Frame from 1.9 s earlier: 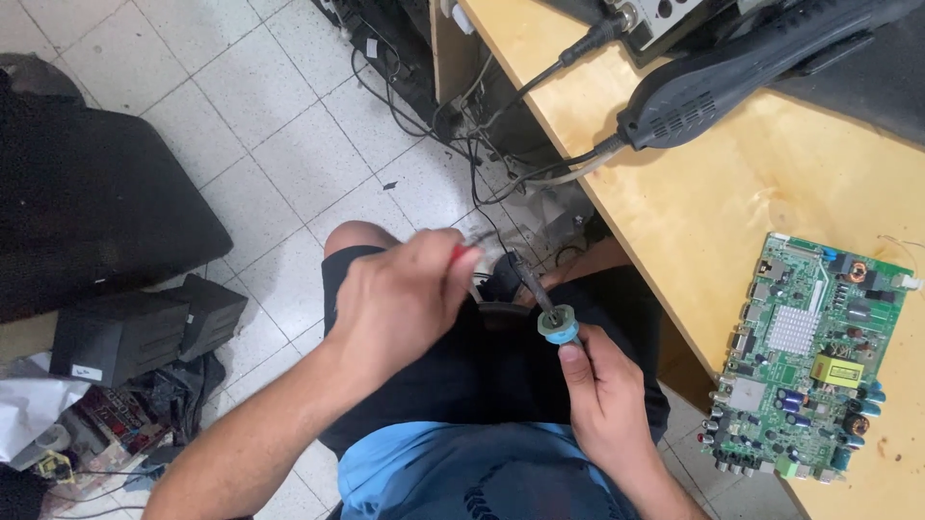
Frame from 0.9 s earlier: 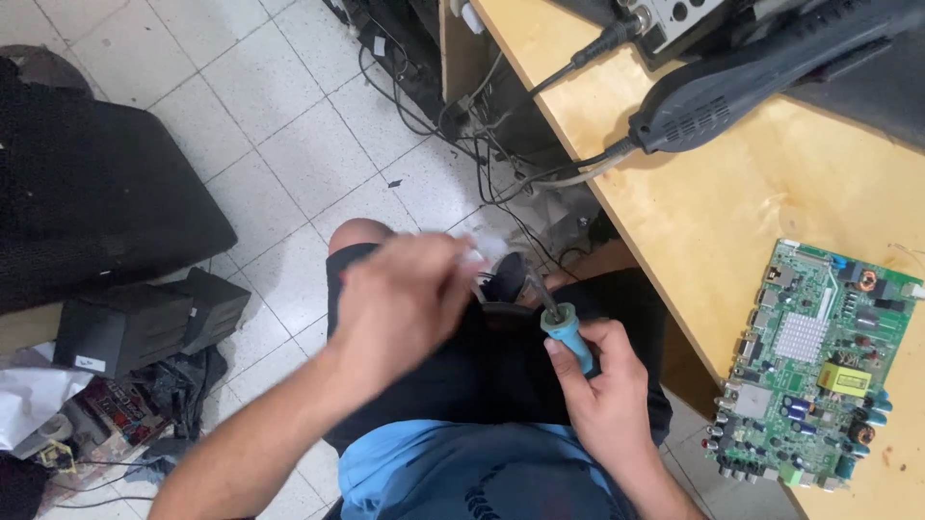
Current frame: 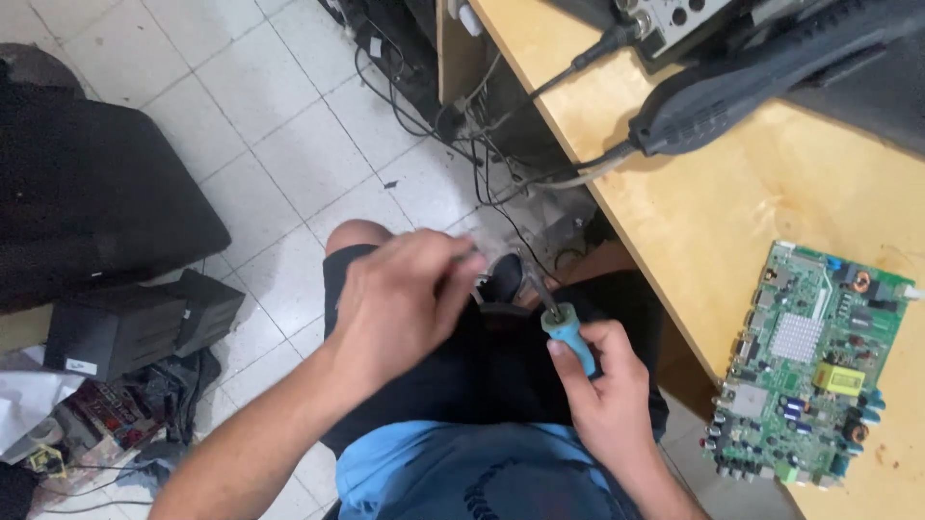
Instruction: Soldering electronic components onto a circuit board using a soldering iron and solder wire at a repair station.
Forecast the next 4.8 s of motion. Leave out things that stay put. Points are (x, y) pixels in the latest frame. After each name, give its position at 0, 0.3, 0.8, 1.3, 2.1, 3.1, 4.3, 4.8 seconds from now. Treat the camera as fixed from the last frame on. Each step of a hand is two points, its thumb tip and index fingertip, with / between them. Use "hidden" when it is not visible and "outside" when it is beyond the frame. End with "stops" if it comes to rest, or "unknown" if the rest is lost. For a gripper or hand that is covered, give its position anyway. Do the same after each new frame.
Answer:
blue soldering iron: (561, 322) (559, 318) (560, 320) (563, 324) (561, 334) (561, 326) (568, 338) (568, 340)
red-handled cutting pliers: (473, 254) (489, 267) (455, 242) (492, 274) (442, 238) (486, 266) (493, 265) (496, 267)
left hand: (480, 263)/(468, 253) (489, 273)/(481, 261) (464, 238)/(448, 249) (498, 279)/(479, 274) (473, 237)/(449, 249) (492, 270)/(469, 276) (495, 277)/(479, 272) (495, 277)/(478, 278)
right hand: (557, 345)/(569, 349) (558, 344)/(570, 349) (558, 341)/(569, 345) (560, 343)/(574, 343) (564, 349)/(573, 357) (561, 345)/(571, 349) (575, 355)/(553, 356) (577, 354)/(554, 366)

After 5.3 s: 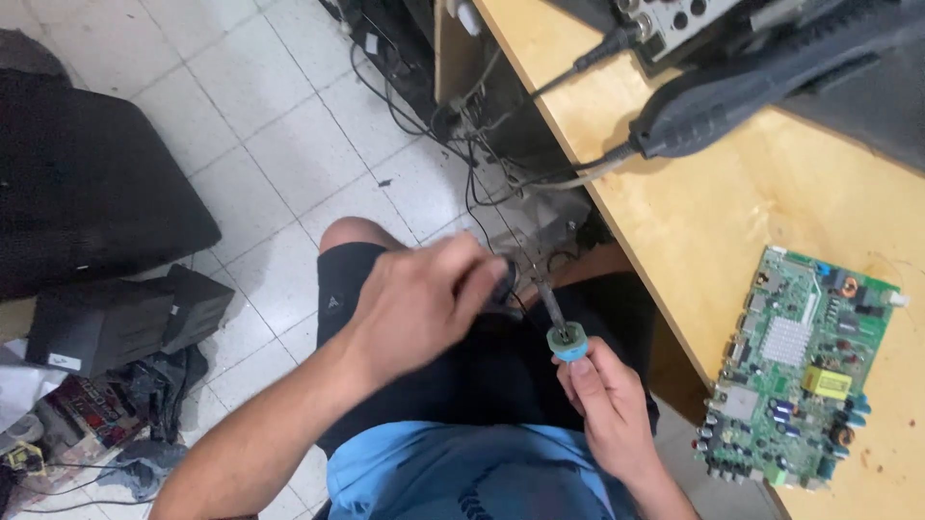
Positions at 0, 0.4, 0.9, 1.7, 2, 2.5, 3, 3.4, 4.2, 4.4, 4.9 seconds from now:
blue soldering iron: (568, 341) (564, 326) (561, 322) (562, 324) (576, 314) (555, 321) (557, 328) stops
red-handled cutting pliers: (496, 257) (498, 255) (479, 270) (492, 277) (477, 260) (490, 268) (498, 269) stops
left hand: (498, 272)/(474, 278) (502, 271)/(469, 282) (487, 275)/(458, 288) (493, 279)/(466, 286) (482, 269)/(470, 266) (494, 272)/(473, 272) (497, 267)/(470, 275) (495, 263)/(474, 275) stops
right hand: (578, 355)/(553, 367) (575, 345)/(552, 357) (559, 346)/(569, 340) (559, 346)/(580, 337) (575, 339)/(557, 321) (548, 341)/(558, 345) (550, 346)/(562, 348) (555, 350)/(566, 354) (560, 349)/(558, 359) (563, 350)/(558, 368) (568, 349)/(555, 370)

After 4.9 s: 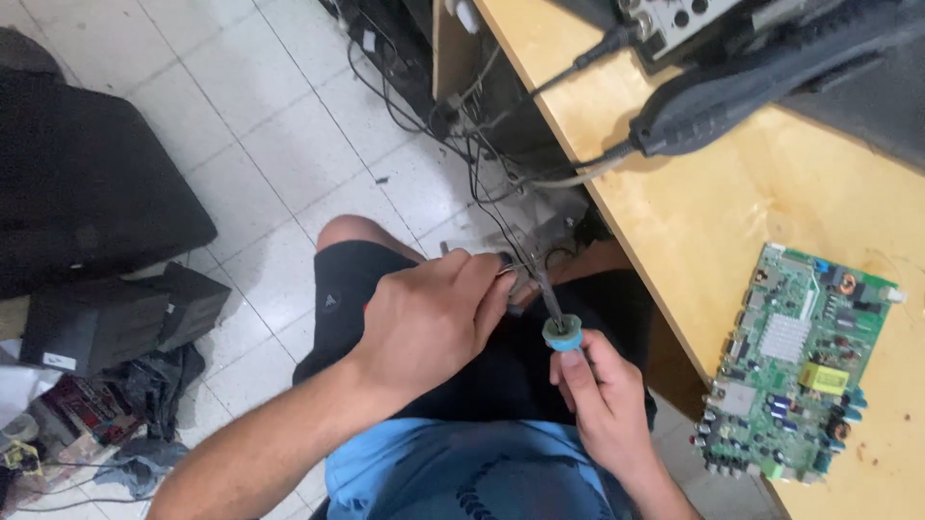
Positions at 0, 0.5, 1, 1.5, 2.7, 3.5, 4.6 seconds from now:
red-handled cutting pliers: (506, 270) (508, 273) (512, 280) (503, 269) (504, 285) (508, 277) (490, 248)
right hand: (570, 353)/(557, 374) (577, 355)/(548, 361) (585, 356)/(550, 369) (581, 358)/(556, 361) (560, 359)/(573, 359) stops

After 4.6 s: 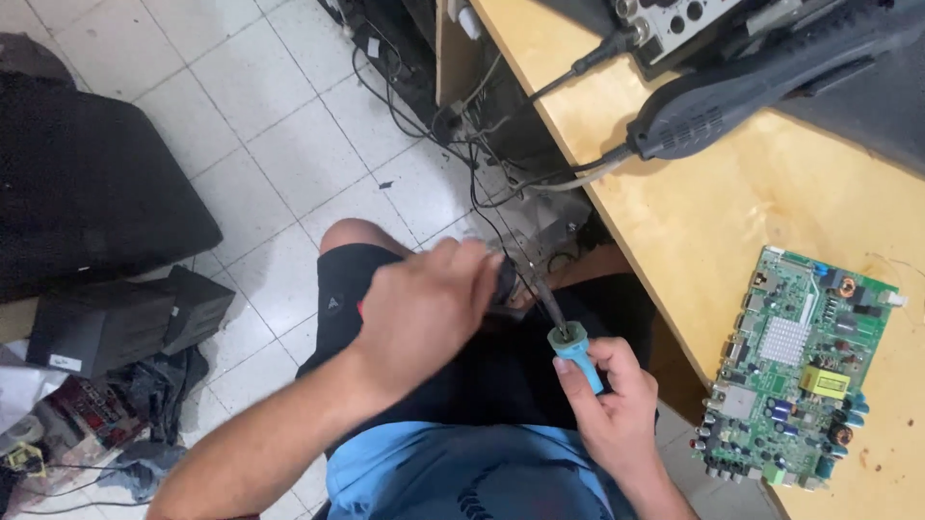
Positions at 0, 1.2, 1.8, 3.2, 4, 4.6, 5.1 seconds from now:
blue soldering iron: (569, 341) (573, 362) (573, 358) (578, 357) (582, 363) (573, 354) (577, 346)
red-handled cutting pliers: (491, 253) (513, 286) (497, 255) (529, 282) (519, 263) (505, 276) (468, 231)
left hand: (503, 275)/(478, 291) (516, 294)/(495, 296) (510, 273)/(483, 294) (530, 287)/(501, 296) (525, 282)/(499, 299) (501, 279)/(480, 291) (472, 239)/(442, 258)
right hand: (564, 367)/(573, 366) (583, 378)/(553, 369) (580, 372)/(552, 364) (591, 370)/(552, 379) (593, 374)/(554, 384) (560, 364)/(575, 351) (564, 359)/(580, 346)

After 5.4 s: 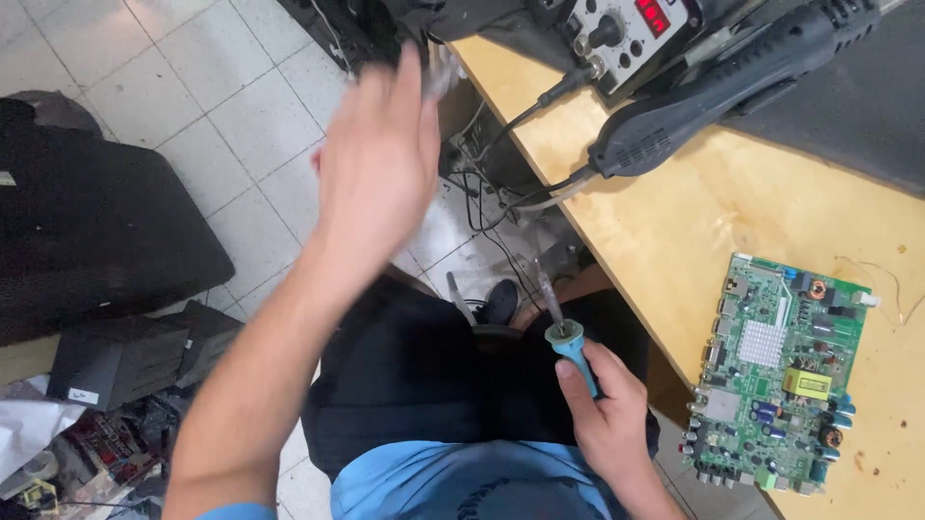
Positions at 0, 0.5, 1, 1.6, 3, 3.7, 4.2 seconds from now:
blue soldering iron: (565, 338) (584, 377) (657, 395) (753, 262) (829, 153) (819, 150) (818, 148)
red-handled cutting pliers: (437, 79) (482, 21) outside hidden hidden hidden hidden
strand of solder wire: (895, 282) (895, 282) (895, 282) (884, 271) (854, 286) (849, 291) (835, 294)
left hand: (431, 104)/(415, 58) outside (601, 400)/(613, 370) (758, 283)/(732, 250) (853, 145)/(838, 165) (840, 140)/(824, 162) (839, 139)/(824, 160)
right hand: (563, 364)/(562, 343) (561, 400)/(557, 373) (655, 432)/(613, 389) (893, 278)/(911, 265) (855, 279)/(866, 288) (842, 276)/(857, 286) (834, 282)/(848, 292)

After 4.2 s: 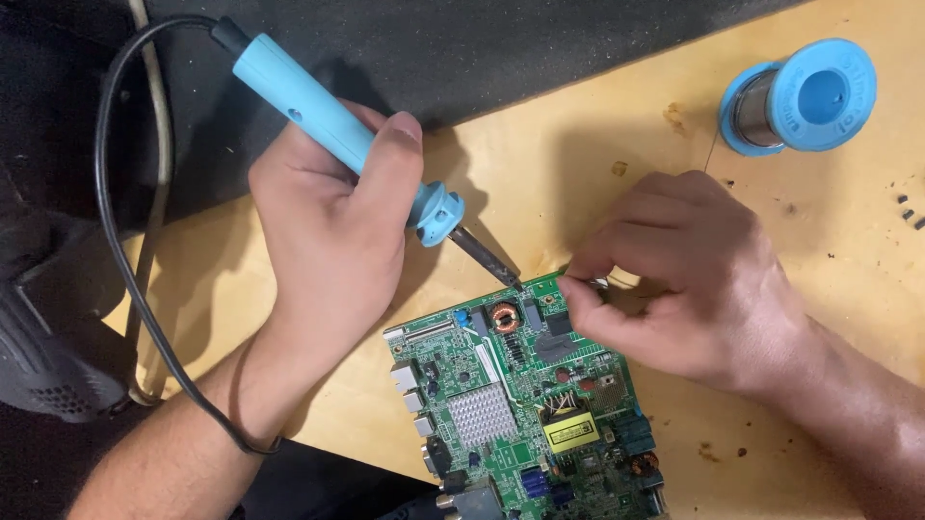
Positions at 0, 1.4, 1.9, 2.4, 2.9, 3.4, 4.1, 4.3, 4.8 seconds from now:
blue soldering iron: (376, 165) (345, 251) (339, 256) (339, 256) (340, 253) (340, 253) (335, 251) (340, 253) (347, 247)
left hand: (403, 121)/(394, 176) (372, 191)/(361, 253) (370, 200)/(359, 262) (372, 198)/(360, 263) (372, 198)/(361, 262) (374, 196)/(363, 260) (345, 190)/(348, 257) (354, 193)/(355, 261) (366, 186)/(364, 259)
right hand: (570, 272)/(586, 284) (563, 280)/(587, 296) (562, 285)/(587, 300) (562, 287)/(592, 307) (565, 285)/(592, 308) (576, 275)/(597, 292) (578, 274)/(595, 288) (580, 272)/(597, 289) (571, 282)/(591, 295)

